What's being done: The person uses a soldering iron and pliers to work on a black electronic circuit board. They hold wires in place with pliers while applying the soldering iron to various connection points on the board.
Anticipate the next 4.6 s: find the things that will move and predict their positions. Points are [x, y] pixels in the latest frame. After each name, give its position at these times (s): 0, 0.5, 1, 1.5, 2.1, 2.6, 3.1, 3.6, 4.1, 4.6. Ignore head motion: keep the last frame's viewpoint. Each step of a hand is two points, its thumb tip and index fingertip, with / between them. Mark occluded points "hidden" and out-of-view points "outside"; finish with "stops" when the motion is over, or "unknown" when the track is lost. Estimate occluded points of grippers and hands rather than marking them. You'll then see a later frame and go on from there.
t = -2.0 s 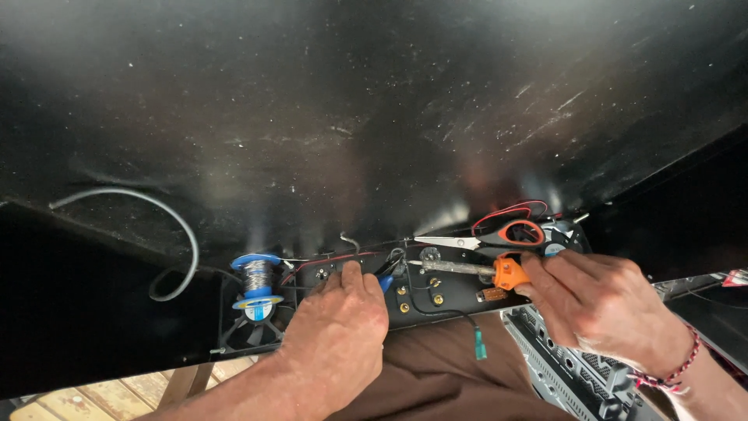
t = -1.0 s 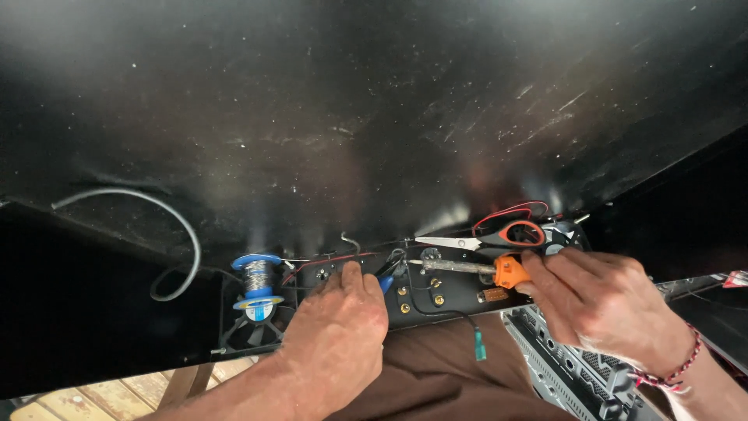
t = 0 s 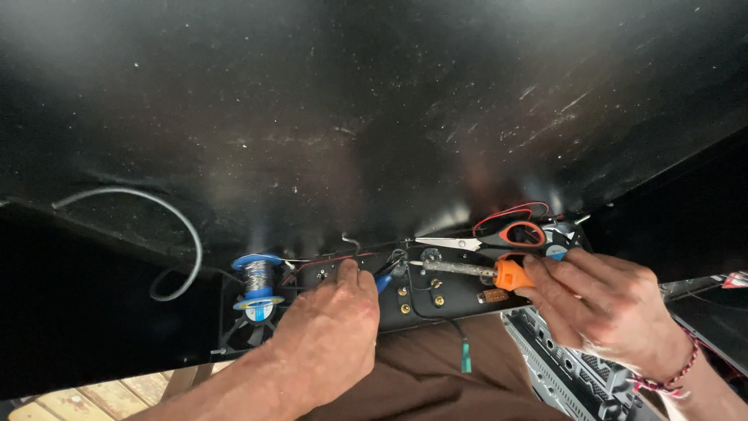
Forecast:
orange-handled soldering iron: [510, 275] [510, 274] [509, 275] [513, 275] [557, 261] stops
blue-handled pliers: [383, 278] [384, 278] [384, 278] [385, 278] [384, 277] [384, 277] [384, 278] [385, 277] [382, 280] [381, 296]
left hand: [342, 324]/[356, 294] [348, 323]/[358, 299] [346, 322]/[358, 300] [346, 323]/[357, 301] [347, 325]/[358, 300] [351, 331]/[356, 287] [345, 330]/[357, 294] [347, 327]/[360, 292] [388, 305]/[356, 281] [266, 303]/[282, 273]
right hand: [523, 285]/[524, 261] [522, 285]/[525, 262] [521, 285]/[525, 262] [527, 285]/[528, 265] [568, 277]/[580, 253] [568, 278]/[581, 255] [568, 276]/[581, 255] [566, 275]/[579, 253] [566, 277]/[576, 252] [562, 281]/[576, 255]

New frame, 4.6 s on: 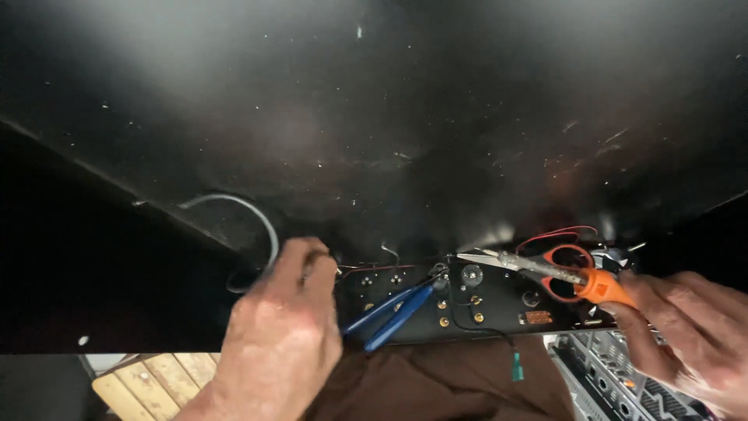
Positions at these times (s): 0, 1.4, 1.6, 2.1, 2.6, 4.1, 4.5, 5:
orange-handled soldering iron: [600, 285] [587, 288] [587, 288] [584, 287] [580, 290] [563, 301] [555, 301] [551, 298]
blue-handled pliers: [404, 302] [404, 302] [427, 311] [401, 287] [330, 282] stops
left hand: [316, 300]/[332, 273] [436, 279]/[441, 291] [450, 329]/[426, 291] [403, 305]/[385, 321] [370, 296]/[398, 283] [417, 265]/[425, 265] [422, 263]/[428, 260] [420, 263]/[428, 259]
right hand: [609, 306]/[624, 281] [597, 300]/[618, 286] [594, 300]/[615, 286] [591, 301]/[610, 286] [588, 304]/[603, 287] [574, 314]/[583, 301] [567, 313]/[574, 301] [563, 310]/[569, 294]

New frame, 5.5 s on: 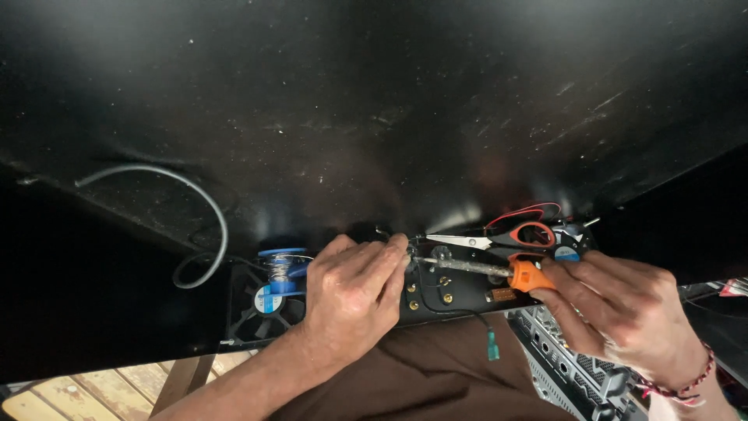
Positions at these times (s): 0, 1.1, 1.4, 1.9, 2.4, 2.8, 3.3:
left hand: [399, 249]/[404, 244] [399, 250]/[407, 251] [396, 252]/[406, 254] [380, 261]/[384, 264] [331, 243]/[331, 244] [314, 233]/[312, 230] [320, 240]/[313, 231]

